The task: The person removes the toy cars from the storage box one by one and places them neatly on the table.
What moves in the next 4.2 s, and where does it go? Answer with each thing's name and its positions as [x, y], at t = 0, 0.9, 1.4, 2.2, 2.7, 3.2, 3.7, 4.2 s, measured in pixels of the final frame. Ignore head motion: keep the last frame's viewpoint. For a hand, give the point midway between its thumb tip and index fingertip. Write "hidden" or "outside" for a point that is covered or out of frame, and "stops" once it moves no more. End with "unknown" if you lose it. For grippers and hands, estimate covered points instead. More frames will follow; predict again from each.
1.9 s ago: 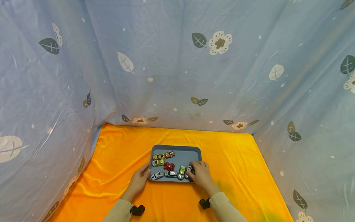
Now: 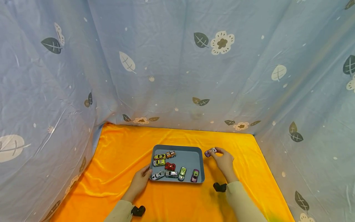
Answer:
right hand: [214, 151] [215, 157] [212, 154] [212, 150] [213, 149] [195, 156] [185, 163] [184, 167]

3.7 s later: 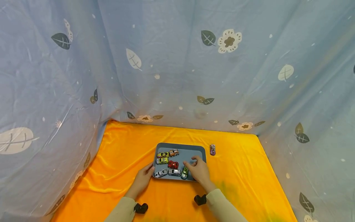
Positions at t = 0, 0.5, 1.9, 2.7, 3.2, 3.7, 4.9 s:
green and white toy car: [185, 173] [184, 174] [201, 153] [220, 151] stops
right hand: [188, 162] [187, 166] [200, 151] [223, 146] [221, 146] [221, 151] [222, 157]

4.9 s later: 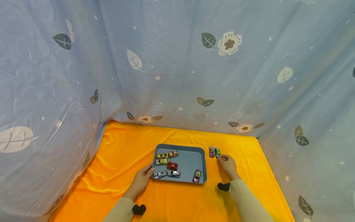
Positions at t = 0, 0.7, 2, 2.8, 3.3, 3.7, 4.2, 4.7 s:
right hand: [222, 159] [221, 159] [222, 158] [223, 155] [201, 165] [199, 173] [196, 176] [196, 178]

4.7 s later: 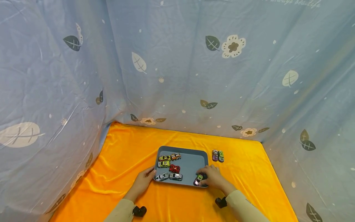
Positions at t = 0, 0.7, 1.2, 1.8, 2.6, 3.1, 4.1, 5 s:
purple toy car with green roof: [199, 179] [199, 169] [211, 161] [221, 158] [228, 155] stops
right hand: [198, 181] [201, 171] [211, 163] [222, 160] [232, 160] stops

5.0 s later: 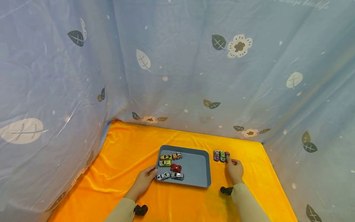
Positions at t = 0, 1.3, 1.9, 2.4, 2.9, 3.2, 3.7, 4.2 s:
silver toy car with dark windows: [177, 176] [177, 176] [177, 176] [177, 176] [178, 176] [178, 176] [185, 171] [192, 163]
right hand: [232, 160] [188, 166] [184, 173] [181, 177] [182, 178] [182, 178] [189, 174] [196, 166]

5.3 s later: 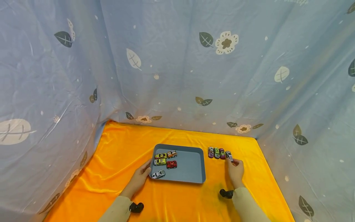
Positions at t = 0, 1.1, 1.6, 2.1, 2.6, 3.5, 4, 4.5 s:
silver toy car with dark windows: [229, 156] [228, 154] [228, 153] [227, 153] [227, 153] [224, 145] stops
right hand: [232, 160] [232, 157] [232, 155] [231, 157] [231, 157] [201, 150] [178, 161] [173, 165]

